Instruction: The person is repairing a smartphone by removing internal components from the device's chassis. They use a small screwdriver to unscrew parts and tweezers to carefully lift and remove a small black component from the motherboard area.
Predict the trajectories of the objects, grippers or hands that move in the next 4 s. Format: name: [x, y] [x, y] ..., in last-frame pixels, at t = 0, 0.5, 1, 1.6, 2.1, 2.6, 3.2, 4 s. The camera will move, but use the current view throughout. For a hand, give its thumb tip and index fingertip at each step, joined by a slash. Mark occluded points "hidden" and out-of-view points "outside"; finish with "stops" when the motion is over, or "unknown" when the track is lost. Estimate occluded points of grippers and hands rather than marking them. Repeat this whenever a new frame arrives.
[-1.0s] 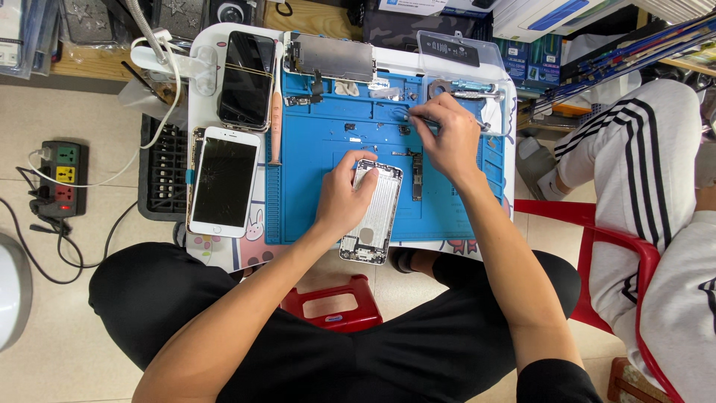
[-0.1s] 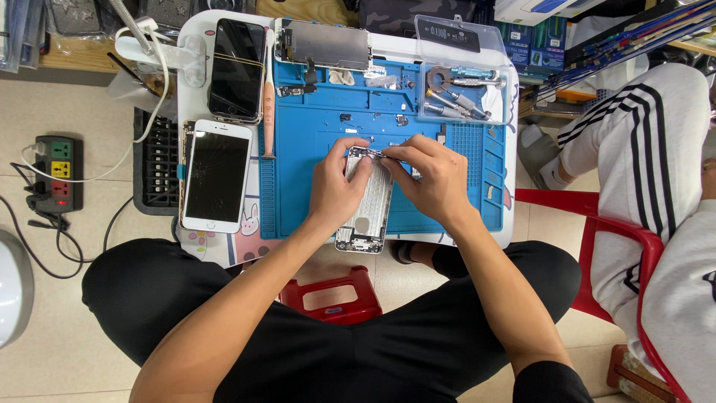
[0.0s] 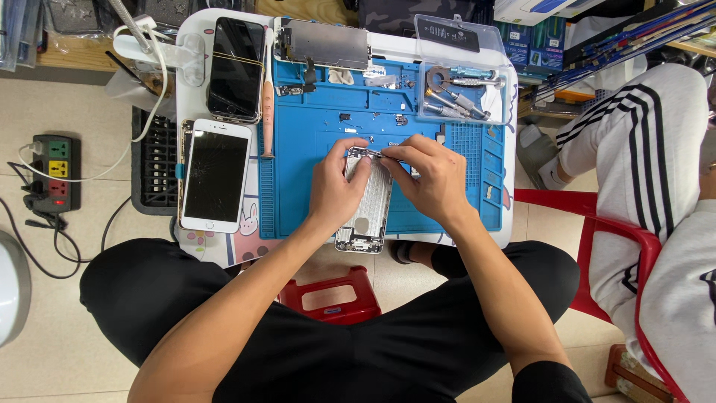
silver open phone chassis: [365, 200] [365, 200] [364, 200] [366, 203] [366, 204] [367, 203] [366, 199] [378, 186]
curved metal tweezers: [394, 159] [404, 131] [400, 97] [400, 99] [398, 99] [350, 92] [359, 91] [437, 146]
right hand: [386, 155]/[385, 156] [404, 127]/[397, 129] [399, 97]/[400, 98] [396, 99]/[399, 97] [399, 97]/[398, 98] [349, 96]/[350, 93] [357, 90]/[360, 88] [415, 150]/[414, 157]

